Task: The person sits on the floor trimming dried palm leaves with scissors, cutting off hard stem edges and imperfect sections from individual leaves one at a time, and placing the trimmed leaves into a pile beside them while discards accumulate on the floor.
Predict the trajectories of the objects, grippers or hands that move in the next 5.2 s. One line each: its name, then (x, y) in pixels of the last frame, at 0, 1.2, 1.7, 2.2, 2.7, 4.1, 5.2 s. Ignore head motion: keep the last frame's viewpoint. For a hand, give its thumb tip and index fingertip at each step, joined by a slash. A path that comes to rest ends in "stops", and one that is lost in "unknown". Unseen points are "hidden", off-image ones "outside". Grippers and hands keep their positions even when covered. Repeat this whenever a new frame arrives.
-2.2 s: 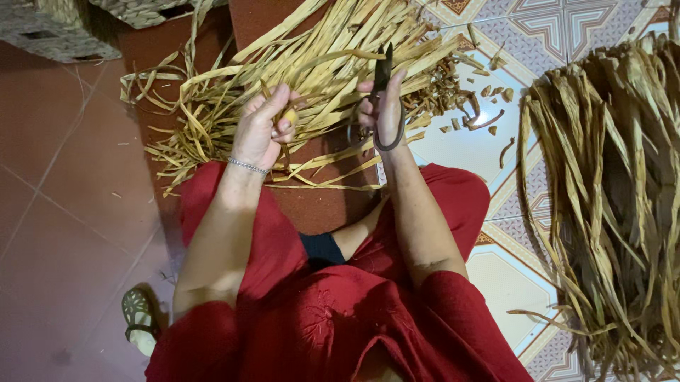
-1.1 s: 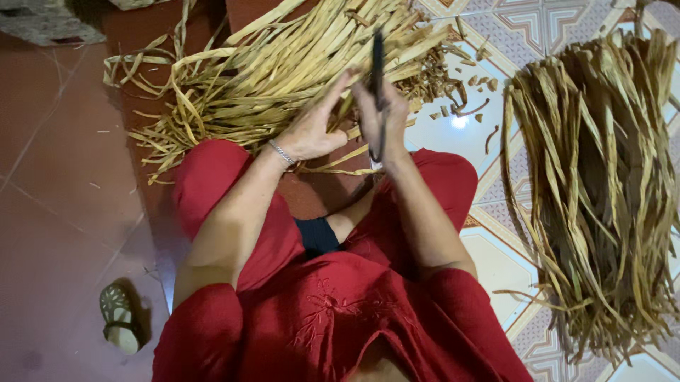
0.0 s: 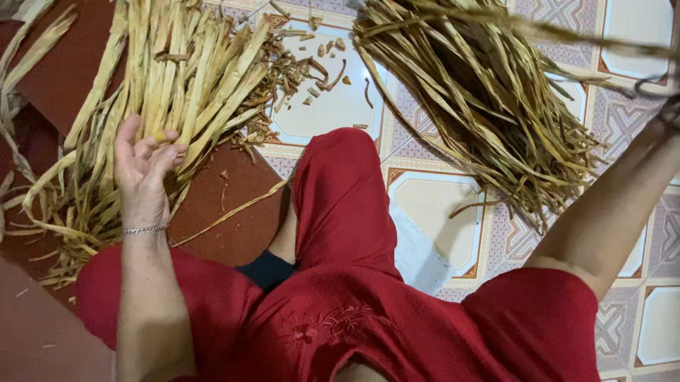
black metal scissors: (669, 85) hidden (402, 52) (252, 51) (305, 64) (227, 124) (226, 106)
small bunch of dried palm leaves: hidden hidden hidden (171, 86) (238, 100) (194, 110) (184, 124)
left hand: (174, 147)/(136, 116) (142, 123)/(121, 108) (175, 112)/(151, 104) (172, 99)/(166, 100) (214, 147)/(204, 129) (202, 82)/(182, 74) (194, 90)/(191, 92)
right hand: outside (587, 128)/(587, 148) (394, 60)/(393, 68) (237, 47)/(237, 61) (282, 44)/(285, 50) (203, 144)/(206, 129) (218, 108)/(212, 99)

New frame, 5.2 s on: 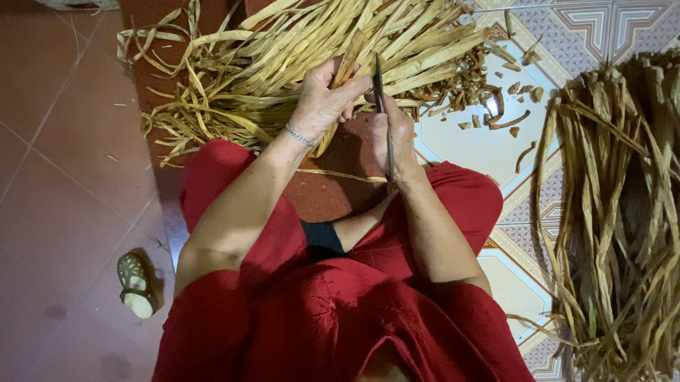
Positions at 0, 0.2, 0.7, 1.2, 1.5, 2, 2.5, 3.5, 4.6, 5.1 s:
black metal scissors: (382, 111) (384, 111) (390, 109) (400, 99) (387, 110) (389, 111) (387, 110) (456, 94) (394, 108) (386, 113)
small bunch of dried palm leaves: (336, 101) (337, 100) (345, 100) (345, 107) (345, 113) (346, 117) (345, 117) (355, 93) (351, 105) (342, 108)
left hand: (368, 79)/(362, 76) (368, 78)/(362, 80) (372, 85)/(366, 91) (356, 67)/(360, 68) (358, 71)/(362, 78) (368, 84)/(368, 85) (369, 85)/(370, 86) (348, 93)/(345, 82) (371, 80)/(371, 74) (365, 77)/(365, 71)
right hand: (377, 113)/(374, 93) (381, 112)/(374, 103) (388, 108)/(378, 98) (400, 97)/(385, 99) (383, 107)/(379, 87) (381, 110)/(383, 88) (379, 110)/(383, 99) (451, 76)/(435, 88) (359, 112)/(373, 101) (380, 103)/(377, 92)

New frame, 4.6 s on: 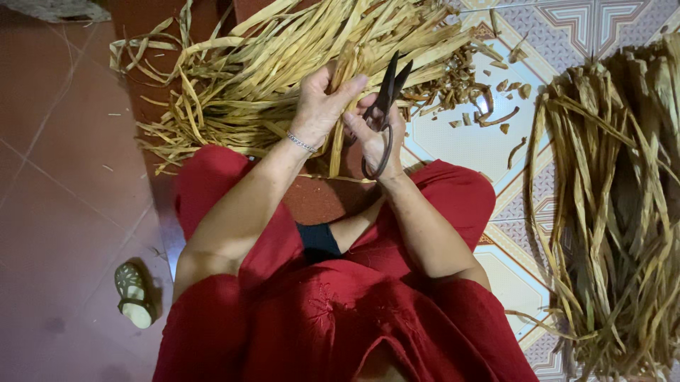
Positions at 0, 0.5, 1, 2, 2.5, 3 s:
left hand: (360, 81)/(360, 75) (355, 78)/(355, 72) (359, 83)/(357, 77) (361, 92)/(358, 92) (357, 89)/(362, 81) (358, 84)/(356, 76)
right hand: (350, 113)/(363, 101) (370, 103)/(367, 93) (372, 106)/(368, 109) (378, 108)/(369, 103) (368, 102)/(371, 104) (365, 103)/(370, 99)

